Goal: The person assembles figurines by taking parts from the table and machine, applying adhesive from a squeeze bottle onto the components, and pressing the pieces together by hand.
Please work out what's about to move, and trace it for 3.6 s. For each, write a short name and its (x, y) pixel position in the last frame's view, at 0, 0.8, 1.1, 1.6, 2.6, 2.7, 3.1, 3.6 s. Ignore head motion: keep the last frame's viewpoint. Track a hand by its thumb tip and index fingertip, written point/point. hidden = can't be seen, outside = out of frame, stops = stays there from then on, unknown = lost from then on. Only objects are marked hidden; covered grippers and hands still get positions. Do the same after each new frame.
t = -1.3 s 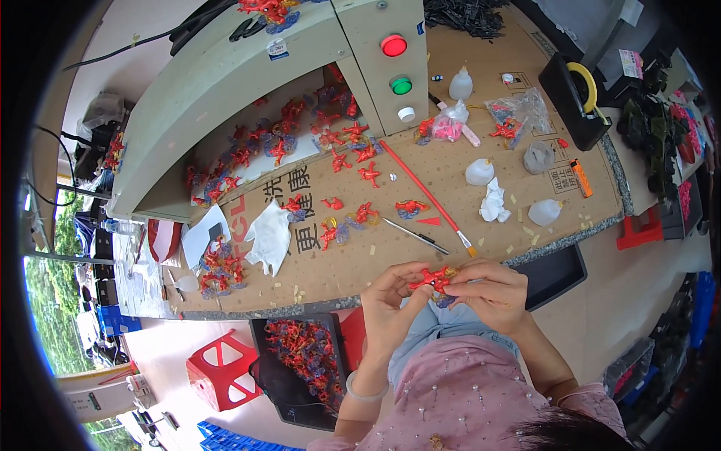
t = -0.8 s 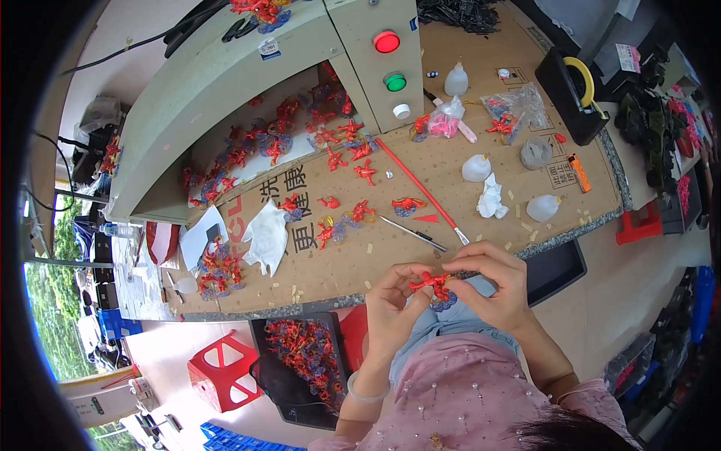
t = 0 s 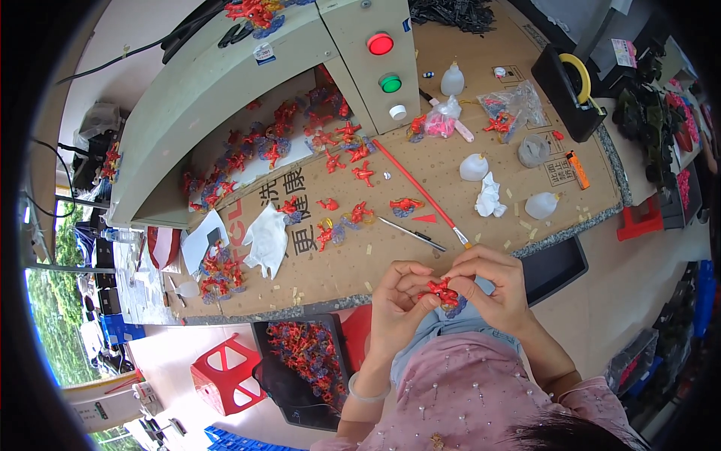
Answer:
red and blue plastic figurine: (444, 294) (440, 289) (446, 283) (438, 281) (438, 283) (438, 283) (433, 279) (426, 275)
translucent white squeeze bottle: (541, 205) (541, 205) (541, 206) (512, 281) (495, 270) (495, 271) (493, 293) (538, 210)
left hand: (441, 298)/(427, 271) (437, 293)/(431, 271) (445, 286)/(438, 262) (437, 284)/(430, 260) (432, 287)/(433, 264) (432, 287)/(433, 265) (431, 286)/(429, 265) (425, 281)/(407, 259)
right hand: (456, 282)/(454, 276) (521, 238)/(544, 215) (527, 211)/(546, 189) (517, 296)/(504, 270) (483, 286)/(487, 264) (483, 287)/(488, 263) (473, 305)/(492, 277) (529, 218)/(534, 196)

